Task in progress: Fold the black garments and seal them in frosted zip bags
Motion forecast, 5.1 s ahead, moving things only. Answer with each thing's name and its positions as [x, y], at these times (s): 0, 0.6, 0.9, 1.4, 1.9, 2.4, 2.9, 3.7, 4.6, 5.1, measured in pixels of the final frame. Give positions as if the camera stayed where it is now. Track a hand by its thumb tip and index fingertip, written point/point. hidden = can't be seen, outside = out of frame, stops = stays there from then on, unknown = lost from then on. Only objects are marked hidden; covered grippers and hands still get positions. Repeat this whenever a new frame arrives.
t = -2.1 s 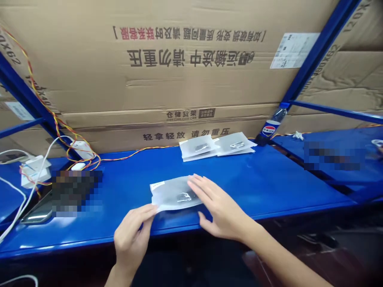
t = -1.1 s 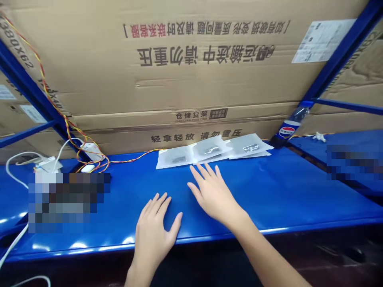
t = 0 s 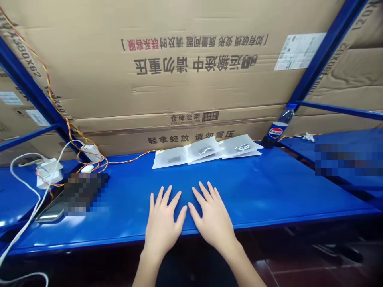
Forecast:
right hand: [190, 202]/[192, 188] [191, 202]/[193, 188] [191, 202]/[193, 188] [191, 202]/[193, 188] [190, 203]/[192, 188] [190, 203]/[192, 189] [190, 203]/[193, 188] [191, 203]/[193, 188] [190, 204]/[192, 190] [246, 142]/[248, 144]

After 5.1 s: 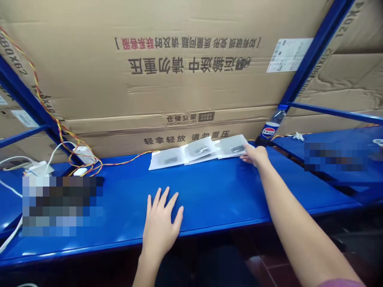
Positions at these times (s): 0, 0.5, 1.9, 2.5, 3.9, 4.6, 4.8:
frosted zip bag: [167, 159] [167, 159] [178, 197] [159, 185] [158, 195] [148, 190] [148, 190]
black garment: hidden hidden hidden hidden [177, 178] [195, 188] [201, 191]
left hand: [179, 207]/[178, 193] [179, 206]/[178, 192] [178, 166]/[174, 175] [161, 158]/[155, 167] [162, 160]/[158, 172] [177, 186]/[182, 179] [186, 195]/[187, 180]
right hand: [242, 142]/[244, 144] [238, 141]/[241, 141] [171, 162]/[177, 169] [167, 170]/[172, 175] [175, 177]/[180, 175] [196, 189]/[195, 188] [202, 187]/[205, 193]

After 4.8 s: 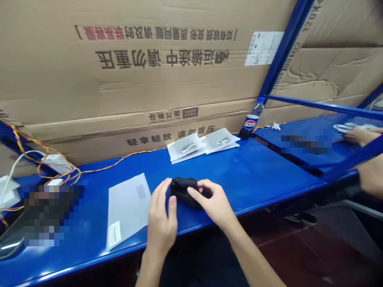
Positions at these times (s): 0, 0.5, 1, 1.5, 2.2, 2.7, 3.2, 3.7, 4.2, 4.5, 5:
black garment: [188, 191] [203, 195] [197, 193] [204, 194] [199, 219] [191, 213] [191, 206] [191, 204] [192, 211] [193, 205] [195, 198]
left hand: [173, 197]/[173, 182] [179, 200]/[182, 184] [158, 199]/[163, 194] [175, 216]/[181, 221] [181, 210]/[180, 213] [177, 182]/[174, 185] [177, 170]/[172, 173] [178, 170]/[170, 169] [164, 251]/[172, 241] [152, 218]/[153, 217] [160, 206]/[170, 203]
right hand: [188, 188]/[193, 192] [227, 183]/[235, 183] [236, 174]/[238, 173] [257, 184]/[257, 182] [227, 197]/[226, 199] [201, 161]/[205, 164] [204, 163]/[206, 162] [210, 160]/[211, 158] [250, 230]/[233, 220] [247, 201]/[240, 201] [227, 184]/[231, 187]

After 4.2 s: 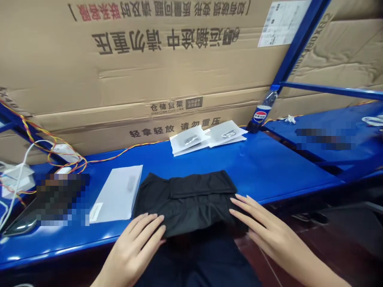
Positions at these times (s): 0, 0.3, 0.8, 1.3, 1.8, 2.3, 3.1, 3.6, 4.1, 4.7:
frosted zip bag: [118, 194] [118, 194] [118, 194] [118, 194] [118, 194] [118, 194] [150, 191] [173, 186] [171, 187] [168, 203]
black garment: [189, 203] [190, 197] [193, 191] [196, 190] [197, 192] [179, 194] [222, 187] [180, 214] [181, 210] [182, 206]
left hand: [159, 240]/[167, 231] [148, 209]/[150, 208] [157, 198]/[167, 194] [171, 218]/[181, 214] [169, 220]/[180, 217] [156, 213]/[164, 212] [144, 207]/[161, 198] [167, 208]/[187, 181] [167, 208]/[188, 185] [156, 235]/[163, 236]
right hand: [248, 225]/[230, 214] [246, 196]/[239, 195] [227, 178]/[232, 181] [216, 174]/[223, 163] [219, 179]/[229, 185] [181, 206]/[175, 202] [231, 187]/[226, 171] [179, 212]/[168, 204] [172, 198]/[160, 192] [170, 246]/[159, 242]

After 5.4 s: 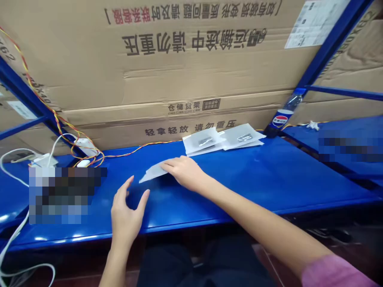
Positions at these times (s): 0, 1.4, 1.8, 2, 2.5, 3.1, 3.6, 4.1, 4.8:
frosted zip bag: [160, 170] [166, 147] stops
frosted zip bag: [202, 141] [177, 194] [178, 190] [170, 177] [169, 179] [175, 185] [164, 194] [164, 181] [164, 181]
black garment: hidden hidden hidden hidden hidden [181, 159] [206, 174] [225, 174] [215, 177]
left hand: [147, 191]/[138, 181] [182, 158]/[179, 163] [179, 158]/[175, 165] [168, 148]/[165, 155] [172, 151]/[168, 158] [172, 151]/[171, 159] [161, 159]/[161, 159] [212, 180]/[213, 170] [191, 176]/[185, 176]
right hand: [169, 170]/[160, 169] [172, 164]/[179, 167] [172, 158]/[179, 162] [173, 164]/[182, 167] [178, 167]/[178, 168] [172, 168]/[179, 159] [203, 174]/[216, 161] [250, 163]/[247, 172] [257, 163]/[258, 162]

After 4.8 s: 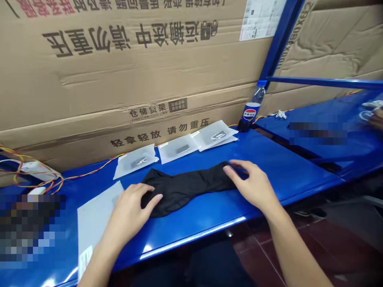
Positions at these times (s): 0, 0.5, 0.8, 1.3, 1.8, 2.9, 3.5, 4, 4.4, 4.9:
black garment: [189, 187] [195, 209] [196, 215] [191, 208] [192, 208] [190, 212] [188, 196] [191, 196] [168, 204] [177, 205]
left hand: [159, 193]/[155, 192] [159, 224]/[159, 228] [174, 202]/[179, 204] [172, 165]/[169, 170] [172, 168]/[168, 172] [147, 237]/[151, 232] [156, 205]/[165, 199] [161, 231]/[174, 225] [159, 243]/[173, 238] [154, 240]/[164, 234]
right hand: [228, 166]/[231, 164] [254, 193]/[251, 185] [231, 190]/[228, 191] [204, 160]/[207, 159] [206, 158]/[209, 159] [252, 205]/[243, 205] [224, 175]/[227, 176] [224, 164]/[225, 163] [174, 192]/[173, 187] [200, 182]/[208, 188]

